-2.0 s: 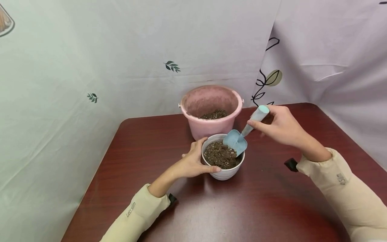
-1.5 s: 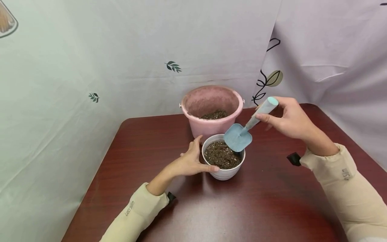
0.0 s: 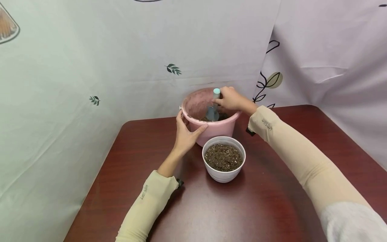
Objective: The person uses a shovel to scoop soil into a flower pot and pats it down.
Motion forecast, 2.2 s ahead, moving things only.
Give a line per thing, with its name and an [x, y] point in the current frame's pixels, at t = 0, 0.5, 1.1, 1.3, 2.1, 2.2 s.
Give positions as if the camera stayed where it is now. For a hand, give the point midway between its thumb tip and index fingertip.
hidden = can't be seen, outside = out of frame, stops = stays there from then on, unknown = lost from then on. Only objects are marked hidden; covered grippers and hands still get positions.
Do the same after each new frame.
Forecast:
right hand: [213, 101] [209, 104] [210, 103] [211, 101] [218, 97] [219, 95]

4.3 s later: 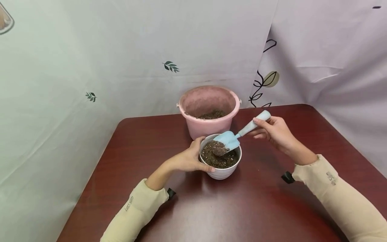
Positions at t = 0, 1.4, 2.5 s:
light blue garden shovel: [239, 134] [243, 125] [217, 98]
left hand: [208, 154] [204, 145] [189, 114]
right hand: [252, 121] [257, 114] [221, 87]

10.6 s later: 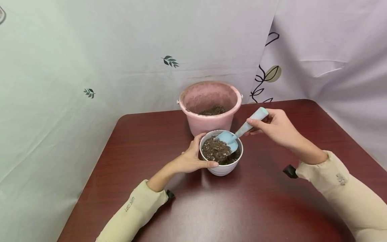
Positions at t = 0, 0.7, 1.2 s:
light blue garden shovel: [238, 135] [246, 131] [249, 105]
left hand: [210, 149] [209, 148] [203, 144]
right hand: [248, 122] [257, 121] [266, 88]

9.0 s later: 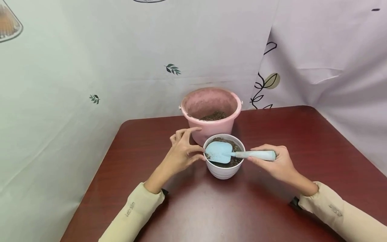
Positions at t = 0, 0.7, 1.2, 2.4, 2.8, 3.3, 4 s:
light blue garden shovel: [239, 155] [240, 152] [239, 154] [235, 152] [236, 152] [242, 152] [243, 137]
left hand: [203, 158] [212, 168] [204, 157] [203, 158] [206, 165] [212, 169] [209, 152]
right hand: [249, 156] [250, 154] [250, 155] [245, 154] [245, 153] [248, 154] [250, 129]

